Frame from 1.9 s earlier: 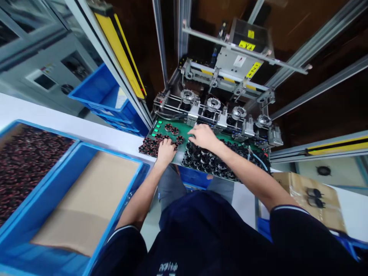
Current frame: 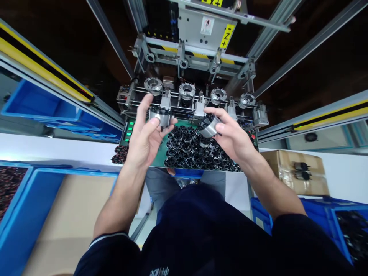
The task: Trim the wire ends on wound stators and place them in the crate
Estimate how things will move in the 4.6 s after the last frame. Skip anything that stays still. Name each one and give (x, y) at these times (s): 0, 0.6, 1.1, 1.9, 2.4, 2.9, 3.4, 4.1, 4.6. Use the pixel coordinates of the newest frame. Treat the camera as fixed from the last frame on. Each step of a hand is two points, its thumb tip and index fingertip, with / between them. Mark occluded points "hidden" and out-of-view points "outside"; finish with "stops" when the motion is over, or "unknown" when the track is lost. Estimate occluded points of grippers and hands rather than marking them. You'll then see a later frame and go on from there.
unwound stator with black insulator: (160, 117) (198, 165) (192, 135) (154, 101) (139, 162) (125, 153) (126, 152) (152, 79) (153, 81)
unwound stator with black insulator: (209, 126) (236, 165) (214, 139) (202, 89) (189, 85) (187, 87) stops
left hand: (161, 117)/(157, 103) (201, 171)/(202, 136) (201, 138)/(197, 122) (165, 107)/(156, 96) (141, 165)/(139, 159) (128, 157)/(129, 150) (124, 157)/(140, 153) (134, 163)/(144, 160) (111, 173)/(122, 170)
right hand: (213, 127)/(206, 113) (242, 175)/(230, 144) (215, 148)/(213, 125) (195, 94)/(203, 84) (186, 93)/(185, 81) (188, 97)/(185, 81) (141, 143)/(128, 126) (154, 86)/(152, 75) (155, 85)/(153, 76)

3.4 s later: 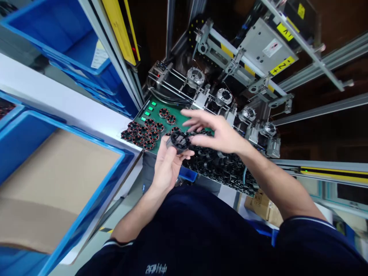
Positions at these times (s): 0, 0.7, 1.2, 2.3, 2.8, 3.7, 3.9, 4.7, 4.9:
unwound stator with black insulator: (178, 142) (198, 71) (196, 73) (198, 76) stops
unwound stator with black insulator: hidden hidden hidden (211, 136) (230, 118) (303, 177) (311, 182) (237, 112) (229, 114)
unwound stator with black insulator: hidden hidden hidden (232, 148) (258, 134) (330, 195) (333, 200) (272, 131) (262, 132)
left hand: (174, 146)/(176, 144) (156, 150)/(161, 148) (128, 151)/(134, 150) (212, 141)/(208, 132) (238, 125)/(233, 114) (327, 195)/(303, 159) (330, 198)/(312, 174) (242, 123)/(237, 109) (235, 123)/(230, 110)
right hand: (191, 137)/(179, 112) (196, 78)/(198, 67) (196, 78)/(196, 68) (231, 154)/(234, 145) (252, 137)/(257, 131) (347, 215)/(324, 173) (342, 216)/(326, 183) (265, 135)/(267, 126) (257, 136)/(259, 128)

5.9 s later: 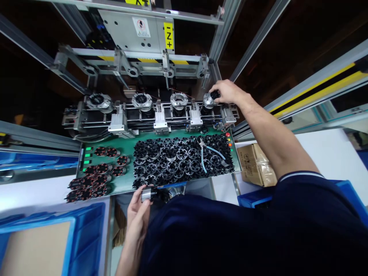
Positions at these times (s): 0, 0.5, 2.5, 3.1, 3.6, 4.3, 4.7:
unwound stator with black insulator: (149, 194) (139, 193) (179, 94) (180, 100) stops
left hand: (149, 196)/(144, 186) (134, 200)/(137, 194) (113, 124)/(91, 95) (126, 105)/(110, 85) (145, 119)/(138, 95) (121, 181)/(120, 175) (127, 210)/(125, 211)
right hand: (215, 102)/(209, 93) (214, 112)/(210, 91) (181, 104)/(176, 90) (200, 107)/(199, 84) (216, 113)/(212, 95) (231, 157)/(231, 148) (233, 157)/(231, 150)

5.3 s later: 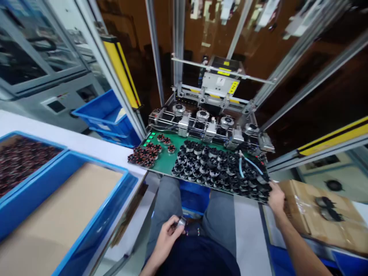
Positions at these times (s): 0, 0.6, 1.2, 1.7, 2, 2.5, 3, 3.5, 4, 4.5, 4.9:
blue-handled wire cutters: (244, 161) (244, 161) (242, 159) (232, 183) (222, 209) (215, 194) (223, 190) (202, 212) (202, 211) (200, 207) (198, 207)
copper-wound stator: (181, 223) (208, 203) (200, 212) (192, 204) (201, 204) (197, 200) (197, 192) (195, 189) (194, 192) (180, 188) (84, 173)
left hand: (184, 223)/(181, 231) (205, 210)/(201, 214) (197, 217)/(192, 220) (197, 212)/(189, 214) (211, 213)/(201, 212) (203, 209)/(198, 210) (197, 196)/(200, 192) (194, 197)/(197, 196) (196, 201)/(197, 200) (180, 195)/(181, 196) (88, 176)/(85, 177)
right hand: (265, 183)/(264, 179) (269, 166)/(265, 164) (246, 161)/(246, 161) unknown

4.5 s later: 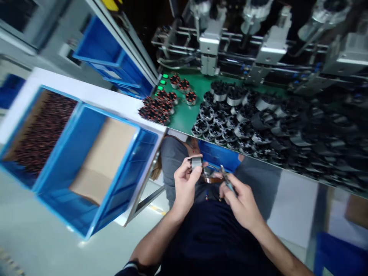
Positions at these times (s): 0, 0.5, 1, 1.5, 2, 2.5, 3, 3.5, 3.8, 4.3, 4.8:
blue-handled wire cutters: (227, 179) (224, 173) (218, 171) (214, 169) (197, 179) (211, 184) (241, 198) (264, 204) (256, 186) (245, 207) (236, 197)
copper-wound stator: (196, 163) (89, 127) (95, 121) (92, 203) (88, 218) (71, 226) hidden hidden hidden hidden hidden
copper-wound stator: (191, 97) (191, 97) (191, 97) (191, 97) (191, 97) (191, 97) (190, 104) (208, 186) (203, 170) (209, 168) (221, 175)
left hand: (199, 167)/(200, 165) (104, 129)/(103, 130) (107, 124)/(106, 124) (105, 205)/(106, 206) (100, 222)/(101, 225) (169, 124)/(169, 108) (200, 111)/(194, 111) (219, 195)/(214, 190) (213, 180)/(207, 181) (211, 178)/(216, 168) (228, 182)/(225, 179)
right hand: (223, 185)/(215, 178) (218, 177)/(218, 172) unknown

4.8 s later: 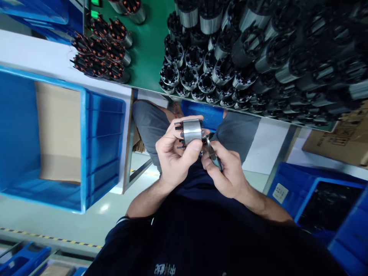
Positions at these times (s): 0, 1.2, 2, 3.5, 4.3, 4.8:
blue-handled wire cutters: (212, 152) (199, 141) (214, 153) (233, 146) (252, 126) (205, 151)
copper-wound stator: (191, 131) (82, 189) hidden hidden hidden hidden
copper-wound stator: (134, 8) (134, 8) (130, 4) (183, 147) (184, 134) (184, 131)
left hand: (200, 137)/(199, 136) (82, 183)/(96, 177) (127, 11)/(130, 5) (197, 154)/(193, 152) (181, 146)/(189, 136) (190, 141)/(192, 129)
right hand: (205, 160)/(203, 162) (191, 151)/(195, 141) (205, 157)/(204, 150) (192, 153)/(193, 147) (217, 153)/(217, 150) (199, 160)/(194, 156)

